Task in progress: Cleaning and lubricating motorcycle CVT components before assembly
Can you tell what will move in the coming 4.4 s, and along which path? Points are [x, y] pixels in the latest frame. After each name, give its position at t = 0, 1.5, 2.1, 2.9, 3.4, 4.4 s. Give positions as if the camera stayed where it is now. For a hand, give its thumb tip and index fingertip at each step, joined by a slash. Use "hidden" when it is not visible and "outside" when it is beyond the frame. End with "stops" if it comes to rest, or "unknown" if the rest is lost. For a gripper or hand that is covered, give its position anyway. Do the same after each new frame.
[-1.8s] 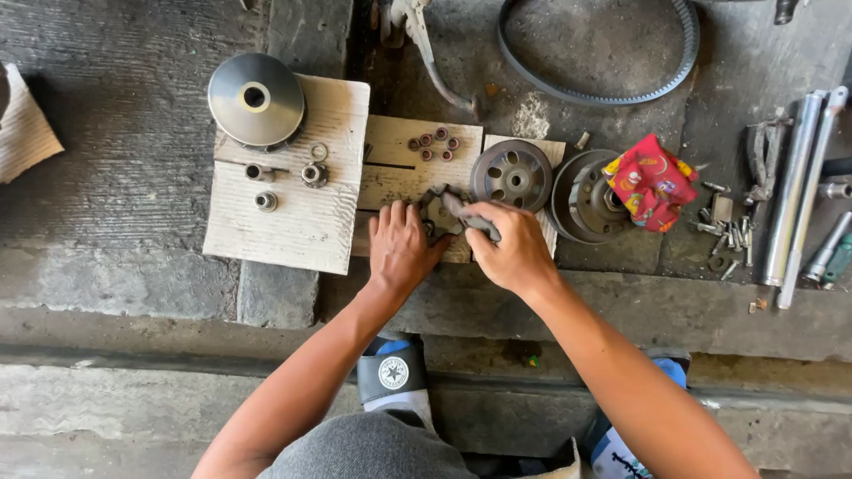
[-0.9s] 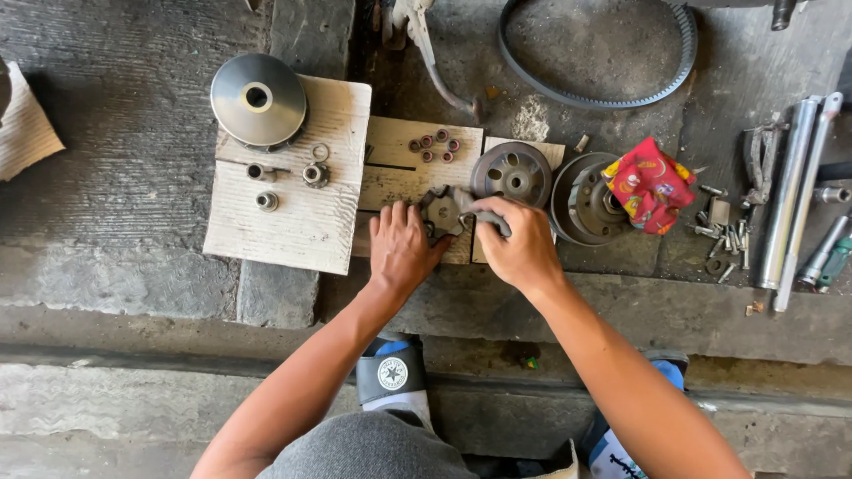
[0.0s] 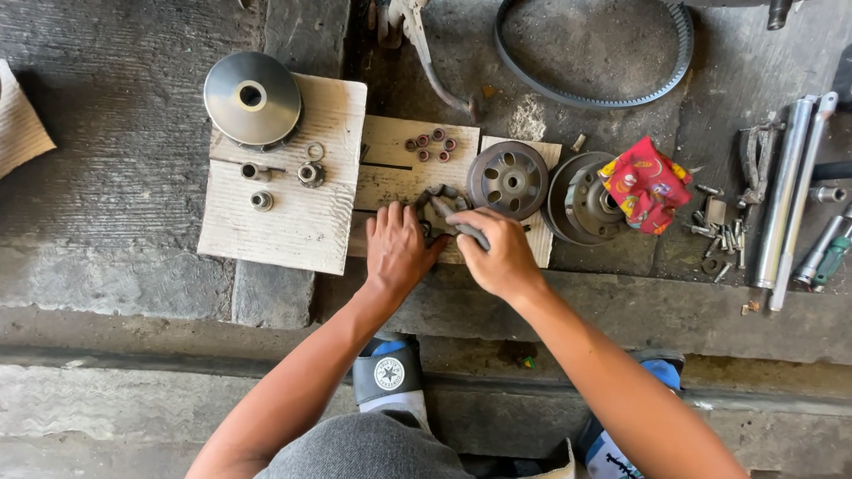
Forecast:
metal variator ramp plate: [438, 213] [426, 208] [426, 207] [428, 207] [428, 205] [413, 205]
small gray cleaning brush: [462, 224] [449, 206] [453, 201] [449, 204] [463, 208] [449, 197]
left hand: [444, 241]/[410, 218] [437, 298]/[431, 242] [432, 263]/[423, 236] [417, 232]/[417, 229] [417, 231]/[418, 232] [417, 234]/[384, 184]
right hand: [462, 236]/[446, 222] [452, 220]/[438, 209] [455, 219]/[442, 207] [458, 213]/[440, 202] [466, 227]/[448, 219] [446, 205]/[440, 198]

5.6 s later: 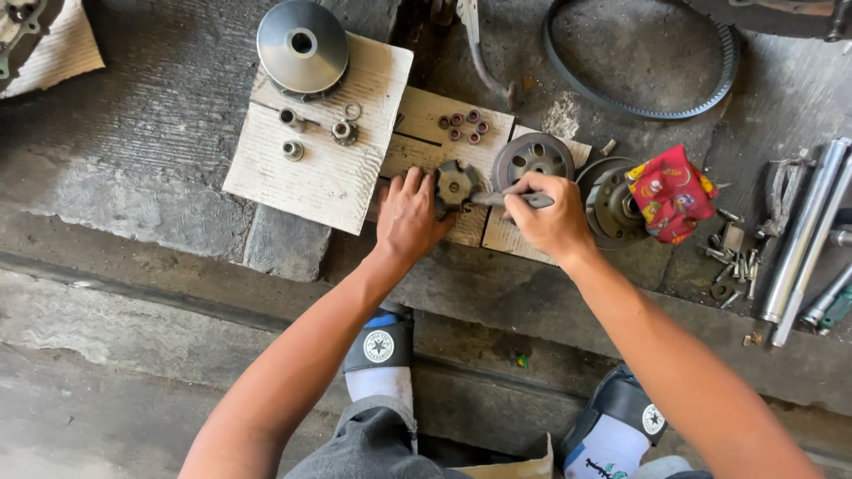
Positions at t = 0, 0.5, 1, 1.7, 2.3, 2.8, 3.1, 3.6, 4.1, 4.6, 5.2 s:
small gray cleaning brush: [513, 200] [506, 211] [496, 208] [486, 215] [515, 210] [518, 187] [495, 198] [501, 186] [472, 193] [470, 204] [463, 188]
left hand: [455, 220]/[431, 180] [453, 221]/[433, 172] [447, 221]/[430, 173] [448, 220]/[427, 185] [445, 224]/[472, 160] [447, 219]/[428, 173] [437, 211]/[424, 178] [444, 213]/[421, 191] [446, 211]/[418, 186] [445, 212]/[413, 190] [441, 211]/[411, 201]
right hand: [507, 200]/[504, 198] [502, 208]/[500, 214] [493, 212]/[487, 209] [481, 221]/[477, 215] [510, 212]/[500, 207] [505, 187]/[506, 180] [493, 200]/[490, 199] [499, 189]/[494, 186] [466, 200]/[466, 196] [467, 207]/[464, 206] [460, 192]/[459, 191]

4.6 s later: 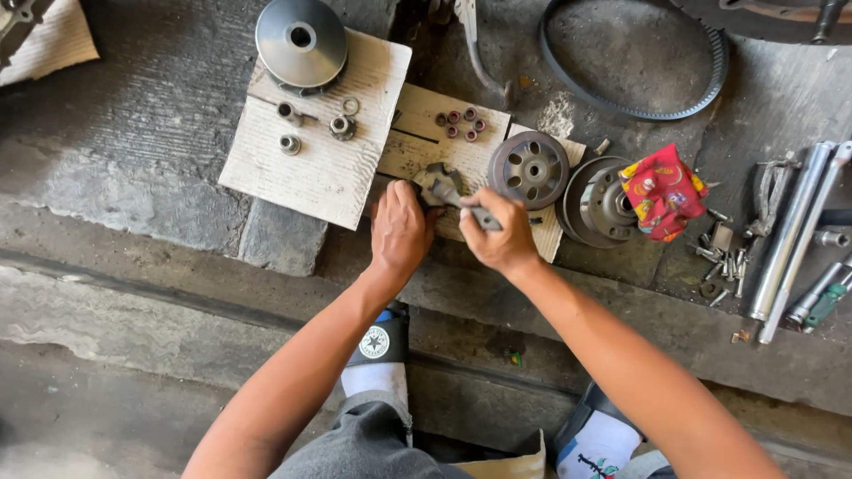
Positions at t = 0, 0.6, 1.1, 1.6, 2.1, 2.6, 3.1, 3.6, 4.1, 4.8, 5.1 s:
small gray cleaning brush: [467, 206] [460, 191] [451, 189] [461, 192] [490, 166] [471, 145] [473, 147] [471, 149] [475, 153] [494, 167] [473, 172]
left hand: [442, 214]/[410, 192] [438, 214]/[408, 203] [436, 213]/[410, 212] [434, 213]/[407, 209] [445, 212]/[424, 170] [440, 213]/[427, 174] [433, 212]/[428, 178] [433, 212]/[428, 178] [426, 213]/[428, 180] [443, 218]/[419, 180] [441, 216]/[415, 182]
right hand: [464, 210]/[461, 208] [457, 195]/[456, 193] [443, 191]/[440, 193] [459, 199]/[453, 193] [490, 166]/[484, 157] [468, 140]/[470, 153] [472, 139]/[474, 152] [466, 146]/[469, 153] [472, 153]/[474, 158] [498, 164]/[491, 169] [470, 168]/[468, 173]

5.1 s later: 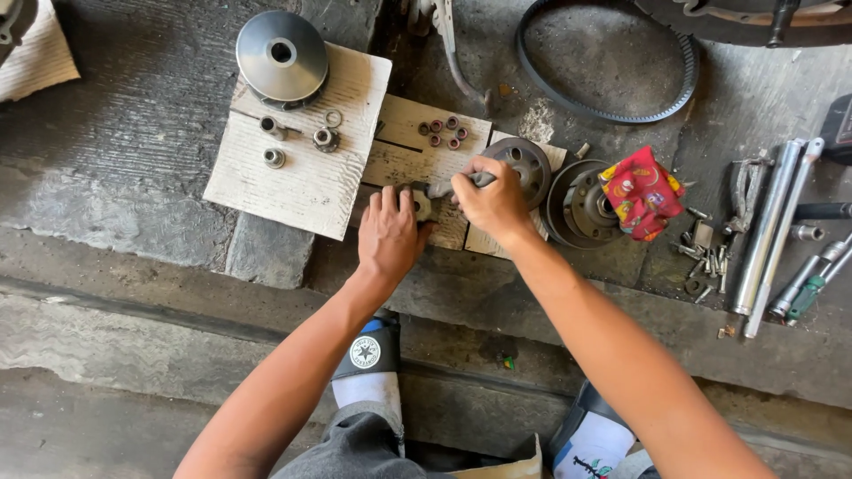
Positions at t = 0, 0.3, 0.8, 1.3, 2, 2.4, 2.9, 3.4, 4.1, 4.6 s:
small gray cleaning brush: [461, 185] [460, 177] [460, 168] [465, 163] [463, 170] [470, 168] [483, 183] [464, 181] [467, 164] [465, 172]
left hand: [431, 228]/[404, 195] [431, 228]/[407, 192] [429, 229]/[406, 194] [432, 229]/[408, 192] [428, 231]/[408, 190] [411, 219]/[430, 193] [420, 229]/[418, 191] [420, 229]/[401, 185] [422, 231]/[400, 189] [427, 234]/[404, 187]
right hand: [457, 181]/[456, 186] [458, 170]/[459, 179] [456, 160]/[458, 171] [457, 155]/[460, 168] [460, 168]/[462, 179] [468, 164]/[471, 174] [480, 181]/[478, 182] [462, 181]/[462, 180] [462, 163]/[465, 169] [462, 172]/[463, 171]

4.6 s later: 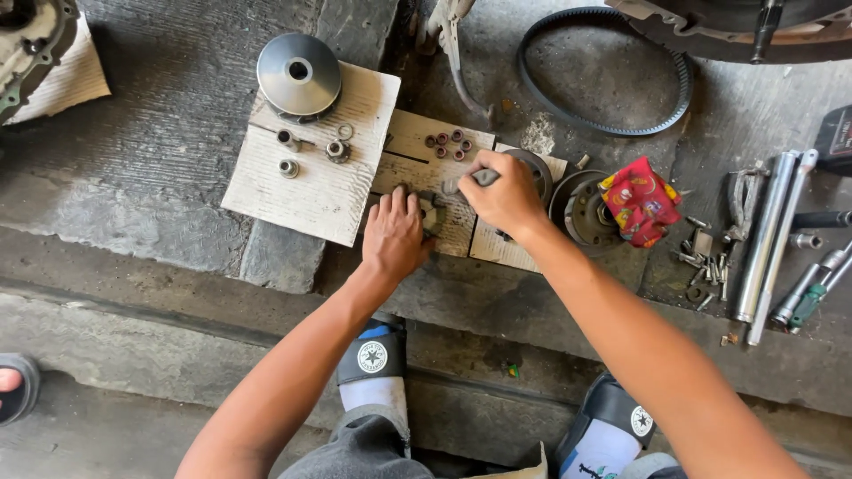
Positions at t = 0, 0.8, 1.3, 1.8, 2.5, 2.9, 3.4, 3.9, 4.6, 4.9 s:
metal variator ramp plate: [422, 213] [430, 207] [472, 209] [459, 205] [456, 213] [579, 228] [732, 276] [781, 306] [746, 299] [756, 280]
small gray cleaning brush: [469, 181] [473, 242] [473, 242] [473, 242] [473, 242] [473, 242] hidden hidden hidden hidden
red patterned rag: [639, 202] [639, 202] [639, 202] [639, 202] [624, 224] [671, 198] [757, 234] [744, 262] [735, 259] [738, 259]
left hand: [432, 241]/[410, 196] [438, 224]/[429, 186] [424, 208]/[425, 168] [413, 194]/[398, 209] [433, 211]/[437, 205] [563, 220]/[557, 210] [743, 281]/[723, 271] [785, 312]/[766, 303] [742, 295]/[719, 279] [758, 272]/[734, 260]
right hand: [465, 181]/[466, 179] [448, 229]/[446, 219] [484, 198]/[488, 204] [467, 189]/[471, 193] [599, 183]/[642, 122] [680, 193]/[700, 183] [807, 270]/[826, 240] [807, 293]/[831, 280] [806, 279]/[809, 269] [798, 279]/[817, 268]

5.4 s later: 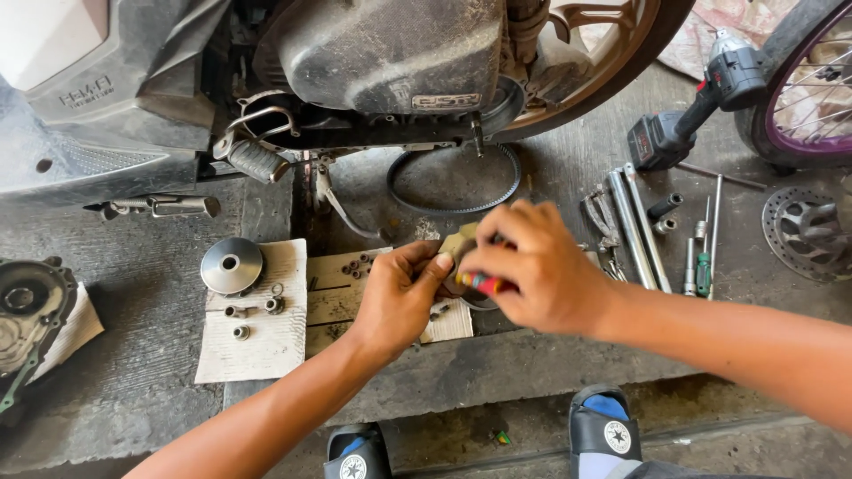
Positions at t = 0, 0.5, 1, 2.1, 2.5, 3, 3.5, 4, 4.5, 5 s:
metal variator ramp plate: [470, 263] [502, 281] [488, 279] [473, 268] [465, 273] [467, 281] [472, 282] [470, 278] [468, 276] [463, 270]
red patterned rag: [487, 281] [528, 224] [566, 239] [536, 264] [532, 203] [529, 198] [558, 199] [531, 246] [534, 262] [546, 232]
left hand: [449, 255]/[458, 252] [474, 282]/[480, 273] [458, 282]/[470, 270] [491, 303]/[457, 224] [490, 308]/[451, 227] [496, 319]/[454, 235] [496, 314]/[462, 235] [492, 303]/[457, 231] [483, 285]/[458, 232] [488, 286]/[447, 221]
right hand: [479, 274]/[469, 267] [505, 228]/[495, 221] [550, 243]/[536, 232] [491, 247]/[488, 234] [510, 245]/[499, 248] [498, 248]/[485, 254] [494, 251]/[500, 259] [507, 261]/[507, 251] [494, 257]/[492, 248] [517, 226]/[505, 211]

